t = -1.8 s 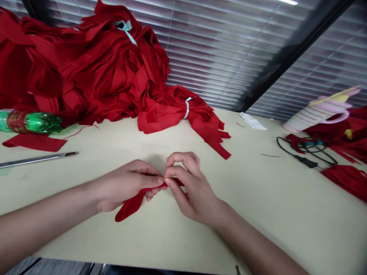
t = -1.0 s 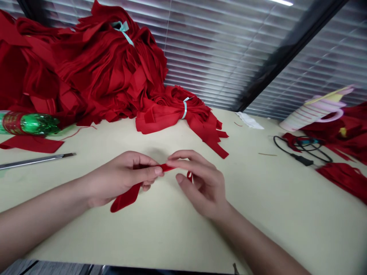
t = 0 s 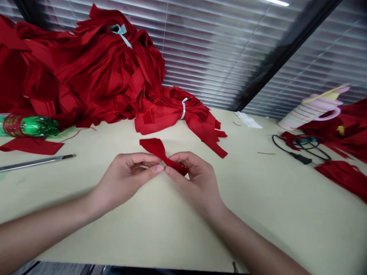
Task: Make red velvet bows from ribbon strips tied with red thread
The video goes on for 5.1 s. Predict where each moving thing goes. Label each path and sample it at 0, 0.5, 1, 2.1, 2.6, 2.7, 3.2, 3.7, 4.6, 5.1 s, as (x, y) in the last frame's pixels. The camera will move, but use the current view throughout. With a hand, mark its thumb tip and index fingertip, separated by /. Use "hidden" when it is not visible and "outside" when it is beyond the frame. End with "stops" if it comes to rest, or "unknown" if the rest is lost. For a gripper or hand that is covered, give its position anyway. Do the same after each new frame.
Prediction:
red velvet ribbon strip: (163, 157) (160, 165) (162, 163) (163, 170) (164, 167) (163, 167) (163, 166) (164, 166) (159, 166) (161, 166)
left hand: (163, 168)/(162, 170) (162, 169)/(157, 175) (164, 168)/(162, 173) (161, 175)/(164, 178) (163, 169)/(161, 172) (163, 171)/(162, 175) (162, 174)/(162, 180) (164, 174)/(164, 175) (163, 167)/(161, 169) (162, 162)/(157, 166)
right hand: (167, 168)/(169, 162) (164, 170)/(164, 169) (170, 166)/(170, 164) (168, 173)/(167, 179) (173, 163)/(172, 168) (169, 166)/(170, 171) (169, 170)/(166, 175) (168, 164)/(167, 173) (167, 171)/(163, 176) (165, 166)/(163, 169)

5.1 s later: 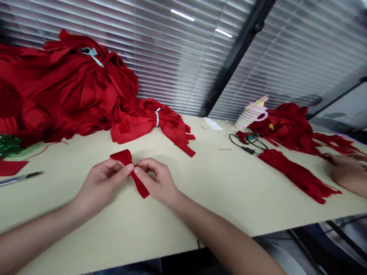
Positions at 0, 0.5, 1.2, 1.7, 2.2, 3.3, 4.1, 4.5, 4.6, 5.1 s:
red velvet ribbon strip: (132, 170) (131, 169) (132, 168) (133, 169) (132, 178) (135, 167) (133, 168) (134, 169) (133, 170) (123, 157)
left hand: (133, 166)/(130, 171) (132, 169)/(131, 172) (132, 178)/(133, 182) (133, 181)/(134, 182) (127, 182)/(126, 180) (135, 173)/(134, 174) (134, 172)/(135, 174) (134, 173)/(134, 177) (132, 169)/(132, 170) (106, 143)/(98, 144)
right hand: (136, 169)/(135, 172) (138, 170)/(136, 169) (137, 173)/(138, 176) (139, 174)/(140, 180) (134, 182)/(137, 180) (139, 169)/(138, 171) (140, 171)/(135, 172) (140, 171)/(134, 171) (137, 173)/(132, 169) (140, 168)/(138, 158)

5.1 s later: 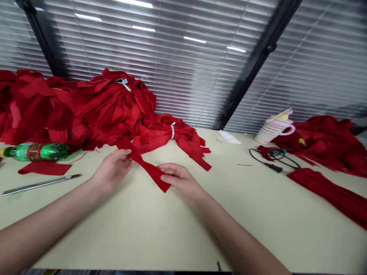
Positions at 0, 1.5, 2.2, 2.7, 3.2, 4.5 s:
red velvet ribbon strip: (146, 166) (154, 180) (157, 185) stops
left hand: (133, 153)/(127, 154) (152, 171)/(150, 176) (156, 180)/(152, 182) (155, 178)/(150, 182) (156, 178)/(151, 180) (156, 178)/(157, 175)
right hand: (160, 176)/(158, 168) (157, 182)/(159, 177) (156, 179)/(156, 183) (156, 176)/(156, 181) (157, 176)/(158, 181) (157, 176)/(156, 175)

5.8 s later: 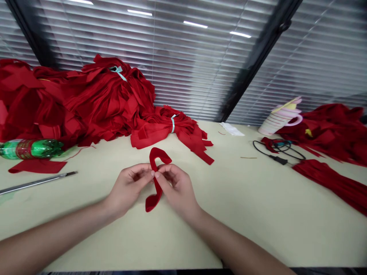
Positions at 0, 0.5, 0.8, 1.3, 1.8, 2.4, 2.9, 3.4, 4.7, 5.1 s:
red velvet ribbon strip: (157, 181) (154, 165) (152, 172) (152, 177) (151, 176) (170, 169) (158, 182) (158, 182) (158, 186) (156, 187)
left hand: (156, 171)/(158, 174) (150, 176)/(155, 175) (151, 180)/(153, 183) (149, 177)/(151, 185) (150, 176)/(141, 185) (140, 155)/(143, 157) (152, 166)/(150, 172) (155, 172)/(155, 175) (155, 180)/(153, 183) (151, 179)/(153, 179)
right hand: (157, 172)/(157, 174) (161, 176)/(155, 178) (158, 181)/(153, 185) (159, 180)/(157, 185) (158, 178)/(159, 183) (166, 162)/(164, 166) (154, 174)/(155, 172) (157, 172)/(156, 178) stops

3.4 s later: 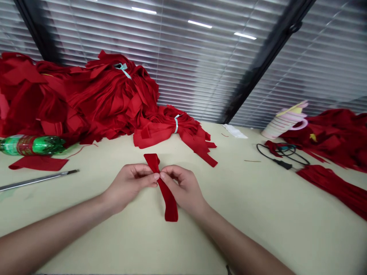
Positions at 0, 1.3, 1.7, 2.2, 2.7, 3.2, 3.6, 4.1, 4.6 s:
left hand: (160, 174)/(159, 176) (159, 182)/(157, 185) (155, 181)/(157, 181) (160, 178)/(159, 180) (160, 175)/(158, 184) (158, 171)/(160, 174) (158, 173)/(160, 175) (158, 174)/(160, 178) (158, 174)/(160, 173)
right hand: (162, 174)/(161, 179) (160, 176)/(161, 180) (159, 175)/(159, 178) (166, 165)/(161, 175) (163, 177)/(162, 181) (162, 175)/(161, 172) (164, 175)/(161, 178) (162, 174)/(161, 179) (163, 171)/(161, 173)

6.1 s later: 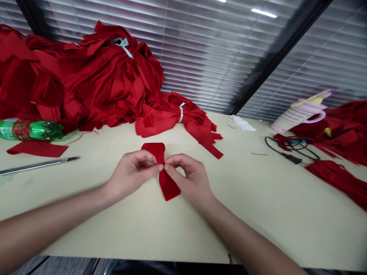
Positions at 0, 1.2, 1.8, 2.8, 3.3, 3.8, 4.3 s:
red velvet ribbon strip: (162, 170) (163, 172) (161, 172) (159, 160) (158, 159) (158, 159) (155, 160)
left hand: (164, 167)/(159, 167) (165, 171)/(159, 168) (162, 169)/(159, 166) (158, 170)/(158, 167) (157, 170)/(156, 167) (158, 167)/(155, 164) (158, 163)/(153, 161)
right hand: (167, 166)/(166, 165) (170, 168)/(168, 172) (170, 170)/(172, 173) (166, 172)/(160, 175) (167, 172)/(162, 176) (166, 172)/(164, 178) (176, 163)/(176, 171)

